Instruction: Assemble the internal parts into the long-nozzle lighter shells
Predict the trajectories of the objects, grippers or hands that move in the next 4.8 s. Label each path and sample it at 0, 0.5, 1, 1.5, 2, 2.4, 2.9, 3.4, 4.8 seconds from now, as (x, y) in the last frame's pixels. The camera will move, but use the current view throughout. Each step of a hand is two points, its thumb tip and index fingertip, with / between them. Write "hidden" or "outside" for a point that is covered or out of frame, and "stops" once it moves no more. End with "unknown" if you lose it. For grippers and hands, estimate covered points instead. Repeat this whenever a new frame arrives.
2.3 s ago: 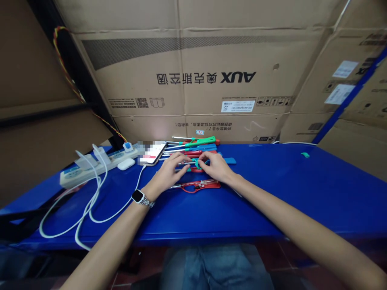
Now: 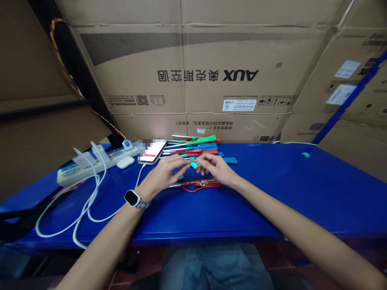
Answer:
teal lighter trigger: (194, 164) (195, 171) (191, 185) (192, 185) (194, 184) (195, 183) stops
left hand: (189, 167)/(194, 165) (192, 172)/(195, 172) (189, 184)/(191, 186) (187, 183)/(190, 185) (189, 183)/(192, 185) (190, 183)/(192, 184) (191, 188)/(190, 192) (190, 189)/(189, 193) (187, 169)/(190, 159)
right hand: (195, 162)/(195, 164) (195, 170)/(199, 175) (201, 181)/(202, 183) (201, 181)/(201, 183) (201, 180)/(202, 183) (195, 186)/(196, 185) (197, 185)/(194, 184) (197, 184)/(197, 186) (212, 161)/(207, 160)

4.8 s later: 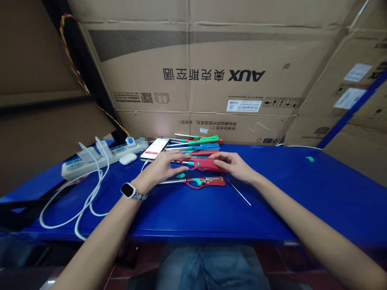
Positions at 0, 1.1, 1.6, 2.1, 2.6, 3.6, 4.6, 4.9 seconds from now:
red long-nozzle lighter body: (204, 182) (202, 182) (204, 182) (203, 181) (204, 181) (198, 175) (169, 162) (177, 165)
red lighter shell cover: (204, 164) (205, 180) (206, 179) (206, 178) (206, 179) (200, 174) (168, 162) (176, 165)
teal nozzle collar: (181, 176) (181, 176) (181, 176) (181, 176) (181, 176) (181, 176) (183, 174) (199, 169)
left hand: (189, 168)/(192, 158) (186, 182)/(187, 180) (186, 181)/(186, 180) (187, 181)/(185, 182) (188, 182)/(184, 183) (183, 170)/(185, 164) (184, 156)/(185, 160) (186, 166)/(188, 164)
right hand: (213, 161)/(209, 160) (212, 186)/(209, 176) (211, 184)/(208, 177) (211, 183)/(207, 176) (212, 185)/(213, 179) (203, 181)/(207, 181) (185, 176)/(186, 174) (208, 157)/(210, 160)

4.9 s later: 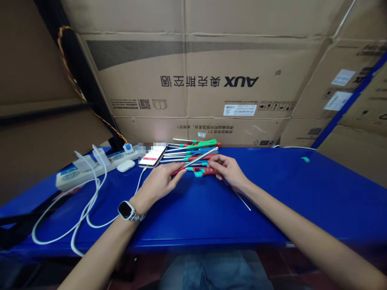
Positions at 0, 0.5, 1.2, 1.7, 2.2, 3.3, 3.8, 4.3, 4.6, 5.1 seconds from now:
red long-nozzle lighter body: (176, 171) (173, 174) (171, 173) (170, 176) (172, 181) (184, 183) (185, 181) (191, 174) (201, 169) (195, 182)
red lighter shell cover: (175, 171) (172, 174) (170, 173) (169, 176) (172, 181) (184, 183) (185, 181) (193, 178) (204, 171) (198, 183)
teal nozzle collar: (198, 174) (207, 195) (214, 164) (218, 162) (217, 167) (191, 179) (190, 177) (181, 150) (187, 157) hidden
left hand: (185, 171)/(187, 169) (182, 172)/(181, 175) (182, 173)/(181, 173) (181, 178)/(183, 178) (184, 182)/(188, 180) (191, 183)/(194, 165) (193, 181)/(200, 168) (189, 146)/(195, 150) (173, 151)/(169, 150) (198, 186)/(200, 177)
right hand: (207, 161)/(209, 164) (196, 198)/(200, 191) (214, 158)/(212, 156) (216, 165)/(214, 161) (212, 171)/(210, 170) (191, 178)/(198, 179) (191, 177)/(197, 178) (193, 181)/(194, 174) (199, 177)/(198, 178) (197, 177)/(199, 183)

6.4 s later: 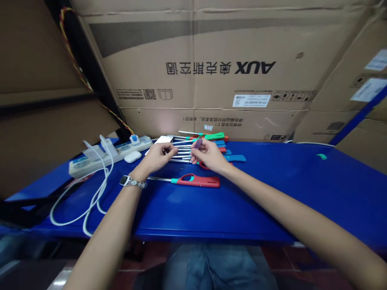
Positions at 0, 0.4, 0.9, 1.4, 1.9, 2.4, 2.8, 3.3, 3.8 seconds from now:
red lighter shell cover: (200, 182) (200, 182) (200, 182) (200, 182) (200, 182) (200, 182) (202, 182) (195, 175) (195, 176)
purple-handled screwdriver: (195, 150) (194, 153) (193, 157) (215, 156) (216, 154) (220, 154) (223, 153) (225, 152) (216, 153)
left hand: (179, 149)/(175, 156) (183, 155)/(180, 160) (182, 155)/(179, 160) (193, 168)/(191, 165) (200, 168)/(198, 170) (202, 167)/(200, 170) (209, 178)/(207, 172) (201, 181)/(201, 176) (204, 182)/(203, 177)
right hand: (189, 150)/(194, 148) (188, 153)/(191, 154) (184, 157)/(190, 158) (211, 154)/(213, 155) (211, 153)/(214, 154) (216, 150)/(219, 152) (217, 148)/(222, 151) (220, 146)/(224, 149) (209, 150)/(215, 153)

